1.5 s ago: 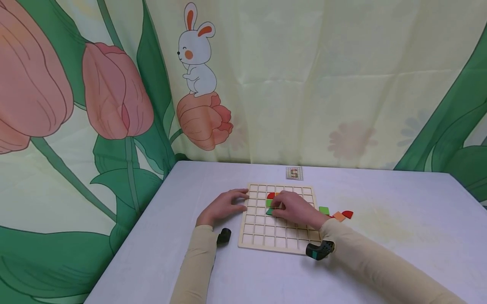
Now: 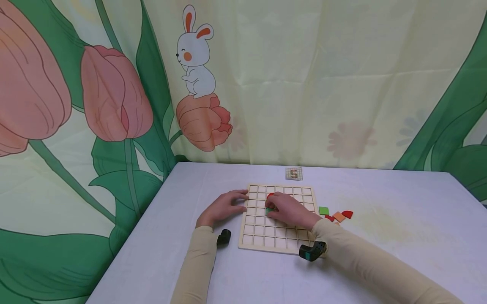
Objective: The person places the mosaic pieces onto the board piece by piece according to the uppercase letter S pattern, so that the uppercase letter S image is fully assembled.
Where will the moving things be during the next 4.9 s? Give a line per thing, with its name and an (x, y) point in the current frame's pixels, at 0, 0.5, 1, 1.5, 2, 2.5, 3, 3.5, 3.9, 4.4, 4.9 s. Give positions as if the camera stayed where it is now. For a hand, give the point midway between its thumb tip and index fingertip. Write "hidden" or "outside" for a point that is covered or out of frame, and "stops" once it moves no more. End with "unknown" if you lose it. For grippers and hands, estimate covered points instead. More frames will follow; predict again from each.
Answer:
right hand: (269, 214) (270, 215) (272, 211) (267, 213) (269, 214) (271, 213) (273, 214) (273, 214) (273, 213) (293, 207) (339, 212)

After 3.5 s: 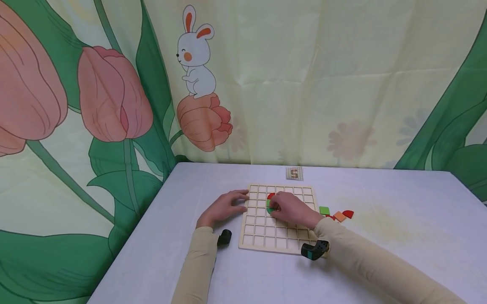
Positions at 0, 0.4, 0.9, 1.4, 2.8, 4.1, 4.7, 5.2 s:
orange square tile: (340, 217) (340, 217) (340, 217) (340, 217) (340, 218) (311, 210) (285, 212) (282, 212)
right hand: (274, 214) (274, 213) (294, 207) (340, 212) (341, 219) (312, 212) (286, 215) (283, 214)

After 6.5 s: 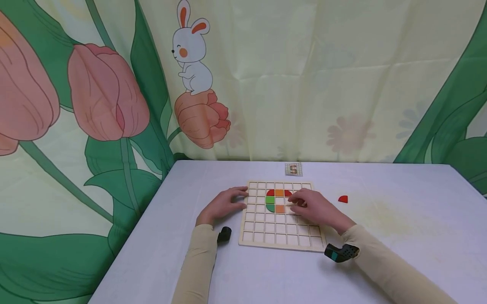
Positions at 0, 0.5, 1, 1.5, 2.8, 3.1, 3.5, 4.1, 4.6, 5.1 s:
red quarter-circle tile: (343, 199) (343, 199) (343, 199) (343, 199) (336, 202) (336, 201) (325, 199) (293, 209) (289, 208) (289, 209)
right hand: (293, 207) (340, 210) (355, 209) (347, 201) (337, 206) (336, 205) (325, 203) (295, 212) (291, 212) (290, 212)

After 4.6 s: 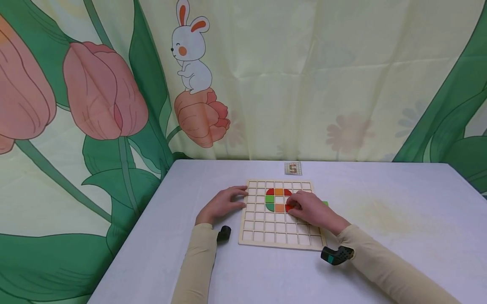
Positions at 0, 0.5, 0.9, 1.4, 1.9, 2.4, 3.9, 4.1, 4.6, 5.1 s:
light green square tile: (326, 203) (326, 203) (326, 203) (326, 203) (326, 203) (326, 203) (331, 199) (330, 200) (330, 199) (315, 203)
right hand: (291, 211) (290, 211) (290, 211) (302, 206) (345, 207) (336, 206) (330, 202) (331, 202) (330, 200) (316, 204)

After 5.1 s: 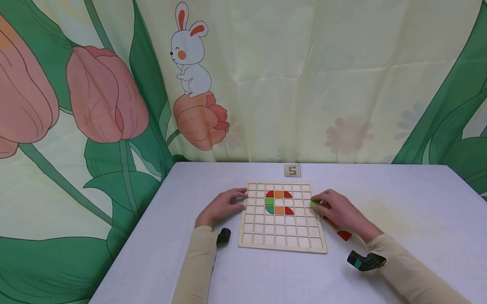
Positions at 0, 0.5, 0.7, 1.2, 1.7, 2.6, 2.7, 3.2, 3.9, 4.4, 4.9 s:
light green square tile: (314, 204) (295, 216) (292, 218) stops
right hand: (315, 205) (297, 218) (293, 221) (293, 223) (294, 223) (297, 220) (300, 218) (338, 218) (344, 229) (344, 234) (344, 237)

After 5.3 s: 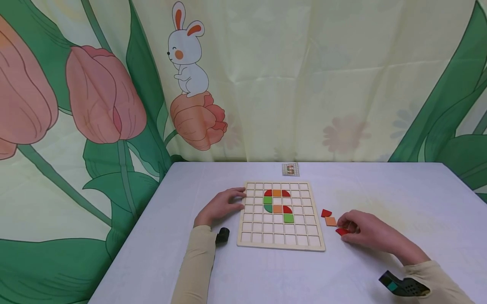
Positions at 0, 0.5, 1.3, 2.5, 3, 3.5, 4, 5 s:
red quarter-circle tile: (342, 231) (336, 233) (303, 225) (288, 228) stops
right hand: (343, 235) (338, 238) (304, 229) (289, 231) stops

